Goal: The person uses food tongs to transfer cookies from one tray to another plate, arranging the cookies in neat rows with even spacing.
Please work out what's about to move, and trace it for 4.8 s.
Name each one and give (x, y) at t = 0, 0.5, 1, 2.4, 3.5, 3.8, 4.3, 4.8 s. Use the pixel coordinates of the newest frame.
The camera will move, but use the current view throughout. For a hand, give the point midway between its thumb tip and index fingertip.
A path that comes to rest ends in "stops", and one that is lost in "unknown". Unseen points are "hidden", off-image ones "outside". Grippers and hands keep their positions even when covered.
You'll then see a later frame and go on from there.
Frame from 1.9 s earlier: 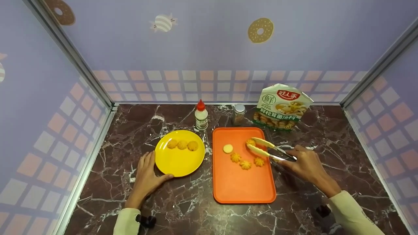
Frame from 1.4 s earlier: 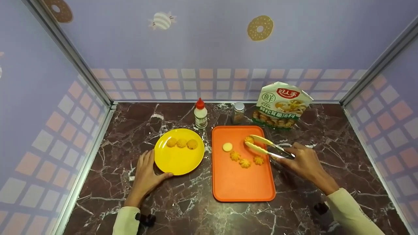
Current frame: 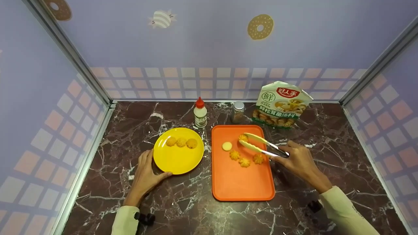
metal tongs with yellow tips: (264, 146) (262, 144) (257, 143) (236, 142) (219, 143) (214, 144) (206, 147) (199, 149)
golden swirl cookie: (243, 138) (241, 137) (236, 136) (214, 135) (196, 137) (192, 139) (184, 143) (178, 146)
right hand: (272, 151) (270, 151) (265, 149) (244, 146) (226, 145) (221, 146) (214, 148) (207, 150)

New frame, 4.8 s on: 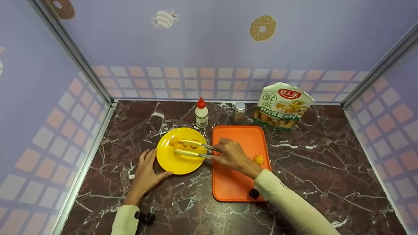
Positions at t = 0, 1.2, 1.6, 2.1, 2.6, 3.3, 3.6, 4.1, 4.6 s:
metal tongs with yellow tips: (200, 149) (191, 152) (190, 152) (195, 148) (209, 147) (225, 142) (229, 140) (237, 141) (246, 144)
golden swirl cookie: (179, 146) (170, 150) stops
right hand: (208, 151) (198, 152) (197, 152) (203, 149) (217, 149) (232, 146) (238, 146) (245, 148) (255, 150)

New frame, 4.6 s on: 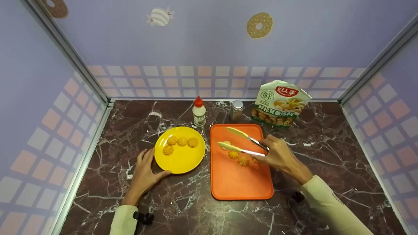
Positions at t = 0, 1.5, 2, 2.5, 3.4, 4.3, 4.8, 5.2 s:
metal tongs with yellow tips: (244, 142) (248, 148) (244, 149) (243, 150) (242, 151) (239, 151) (238, 150) (237, 148)
right hand: (253, 148) (256, 151) (253, 152) (253, 154) (250, 156) (249, 157) stops

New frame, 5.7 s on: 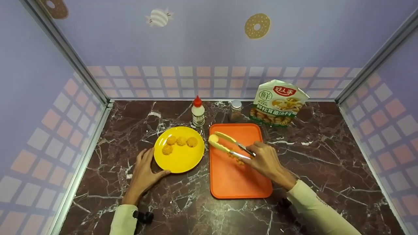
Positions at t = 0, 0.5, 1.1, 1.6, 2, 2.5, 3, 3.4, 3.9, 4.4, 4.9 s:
metal tongs with yellow tips: (232, 146) (225, 146) (218, 146) (212, 147) (208, 148) (205, 149) (201, 151) (200, 152) (197, 153) stops
pale round cookie: (214, 139) (206, 138) (199, 139) (193, 141) (190, 142) (186, 144) (183, 145) (182, 147) (180, 149) stops
right hand: (241, 153) (234, 152) (227, 152) (220, 152) (217, 152) (213, 153) (210, 154) (209, 156) (207, 157) stops

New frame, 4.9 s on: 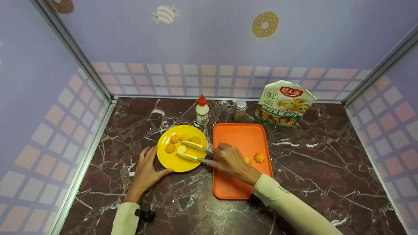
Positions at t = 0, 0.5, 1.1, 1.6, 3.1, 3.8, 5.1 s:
metal tongs with yellow tips: (199, 153) (204, 149) (214, 148) (223, 145) (242, 147) (248, 150) (255, 154)
right hand: (208, 156) (212, 154) (224, 153) (231, 150) (251, 154) (257, 158) (265, 160)

